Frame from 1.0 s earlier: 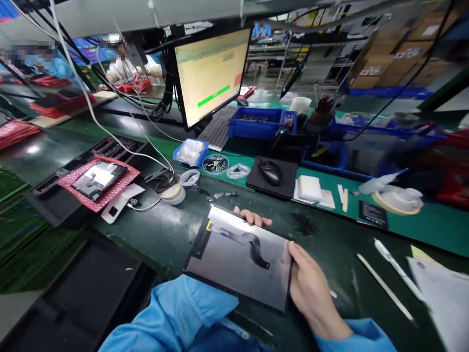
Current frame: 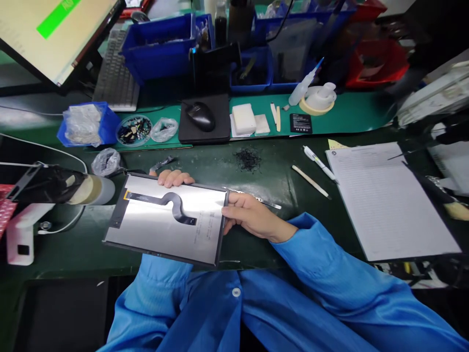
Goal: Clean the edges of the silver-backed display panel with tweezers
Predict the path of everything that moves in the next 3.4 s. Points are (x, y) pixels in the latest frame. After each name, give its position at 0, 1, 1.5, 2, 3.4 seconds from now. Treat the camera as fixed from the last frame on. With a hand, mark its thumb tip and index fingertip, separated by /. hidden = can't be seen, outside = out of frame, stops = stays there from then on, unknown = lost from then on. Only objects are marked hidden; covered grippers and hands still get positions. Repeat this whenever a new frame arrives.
silver-backed display panel: (167, 219) (181, 233) (213, 243) (212, 246) (172, 255)
left hand: (149, 170)/(167, 184) (205, 180)/(199, 197) unknown
right hand: (219, 211)/(212, 213) (223, 193)/(217, 186) (230, 194)/(229, 201) (235, 196)/(228, 205) (217, 200)/(215, 202)

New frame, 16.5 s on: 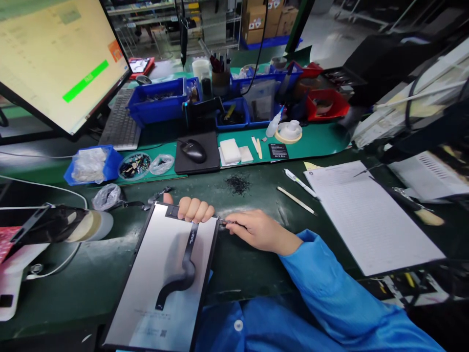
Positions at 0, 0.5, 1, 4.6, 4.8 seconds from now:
silver-backed display panel: (166, 279) (170, 272) (172, 269) hidden (176, 262)
right hand: (227, 226)/(223, 228) (231, 220)/(224, 222) (229, 219)/(222, 215) stops

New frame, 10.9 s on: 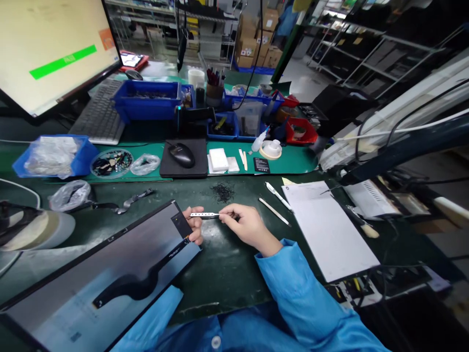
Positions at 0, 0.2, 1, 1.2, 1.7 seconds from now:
metal tweezers: (206, 215) (206, 217) (206, 225) stops
long wooden stick: (274, 211) (274, 211) (242, 211) (228, 204) (232, 209)
right hand: (220, 216)/(218, 217) (232, 205)/(232, 202) (248, 202)/(246, 200) (230, 212)/(230, 212) (223, 219)/(224, 218)

